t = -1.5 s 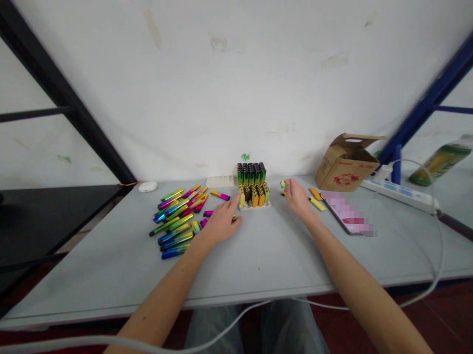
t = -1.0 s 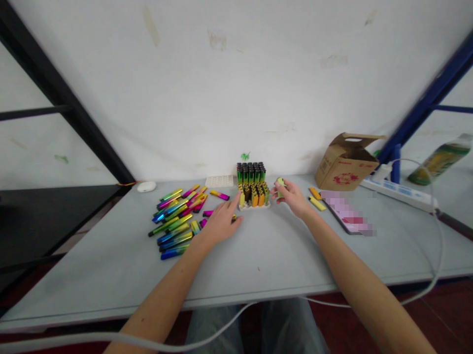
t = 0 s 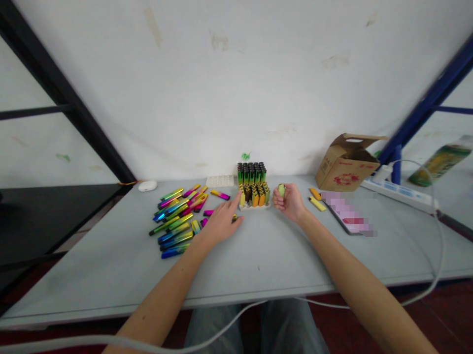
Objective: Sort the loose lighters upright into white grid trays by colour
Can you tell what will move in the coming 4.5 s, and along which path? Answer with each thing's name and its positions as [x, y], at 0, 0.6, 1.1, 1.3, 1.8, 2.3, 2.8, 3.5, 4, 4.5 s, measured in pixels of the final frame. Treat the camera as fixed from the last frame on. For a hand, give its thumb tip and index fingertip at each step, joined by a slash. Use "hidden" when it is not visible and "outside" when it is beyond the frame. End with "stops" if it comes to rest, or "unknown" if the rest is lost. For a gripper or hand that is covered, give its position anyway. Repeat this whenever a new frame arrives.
pale green lighter: [282, 191] [283, 189] [284, 189] [284, 189] [283, 190] [283, 191] [279, 190] [280, 184] [267, 186] [248, 196]
right hand: [281, 184]/[282, 193] [283, 184]/[283, 191] [284, 184]/[284, 191] [283, 185]/[284, 192] [283, 185]/[284, 193] [283, 189]/[283, 192] [281, 183]/[276, 191] [282, 178]/[275, 179] [273, 184]/[277, 179] [253, 196]/[247, 193]

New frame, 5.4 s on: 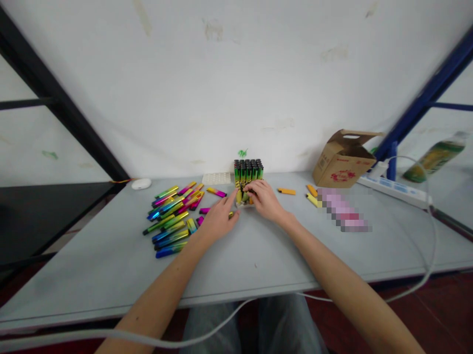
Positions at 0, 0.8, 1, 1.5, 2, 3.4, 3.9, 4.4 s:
right hand: [250, 193]/[243, 193] [246, 193]/[241, 190] [247, 192]/[241, 190] [258, 185]/[251, 178] [264, 178]/[259, 180] [263, 209]/[267, 181] [276, 181]/[272, 181] [270, 189]/[265, 187]

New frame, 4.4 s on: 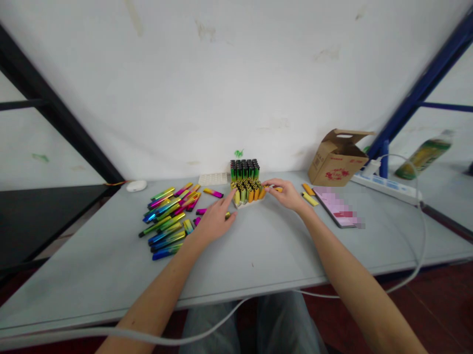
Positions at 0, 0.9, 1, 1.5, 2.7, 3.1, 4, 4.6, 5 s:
yellow lighter: [310, 199] [310, 199] [310, 199] [310, 199] hidden [277, 188] [269, 189] [265, 194] [265, 193]
right hand: [266, 189]/[261, 186] [258, 196]/[261, 180] [257, 197]/[259, 184] [272, 186]/[271, 183] [284, 201]/[280, 195] [272, 186]/[269, 181] [262, 185]/[263, 188] [265, 187]/[264, 194] [265, 188]/[265, 193]

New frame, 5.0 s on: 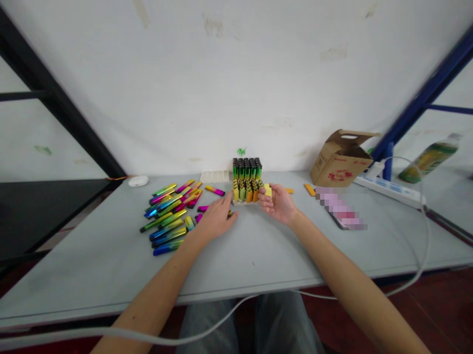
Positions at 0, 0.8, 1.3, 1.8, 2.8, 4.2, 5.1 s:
yellow lighter: [268, 192] [292, 181] [268, 194] [266, 195] [258, 200] [270, 173] [259, 178]
right hand: [267, 187]/[267, 192] [292, 178]/[293, 182] [267, 189]/[268, 195] [264, 189]/[256, 191] [256, 197]/[245, 197] [269, 172]/[274, 169] [259, 176]/[257, 176]

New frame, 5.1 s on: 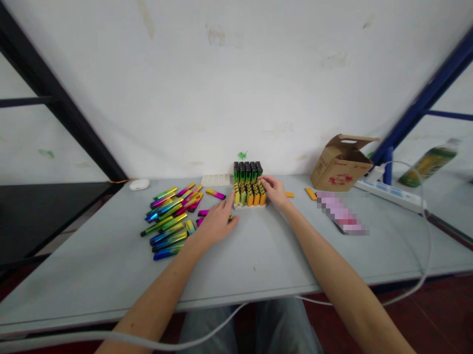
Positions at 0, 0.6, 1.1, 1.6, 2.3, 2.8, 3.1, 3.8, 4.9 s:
orange lighter: [290, 195] [290, 195] [290, 195] [290, 195] [290, 195] [290, 195] [290, 195] hidden [282, 179]
right hand: [260, 180]/[258, 180] [260, 180]/[256, 180] [260, 178]/[259, 179] [260, 179]/[260, 180] [260, 179]/[260, 178] [259, 179]/[256, 183] [267, 174]/[257, 179] [275, 189]/[270, 181] [273, 179]/[271, 177]

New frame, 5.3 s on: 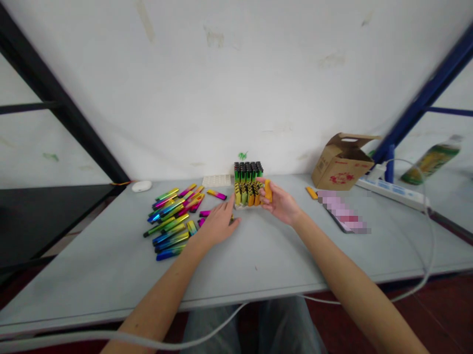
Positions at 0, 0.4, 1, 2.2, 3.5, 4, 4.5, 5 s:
orange lighter: [268, 191] [261, 199] [262, 202] [261, 200] [267, 198] [267, 198] [264, 198] [260, 201]
right hand: [268, 181]/[259, 181] [264, 186]/[258, 199] [260, 192]/[260, 202] [257, 195]/[251, 194] [265, 191]/[269, 199] [265, 191]/[266, 198] [263, 194]/[254, 193] [257, 191]/[249, 195]

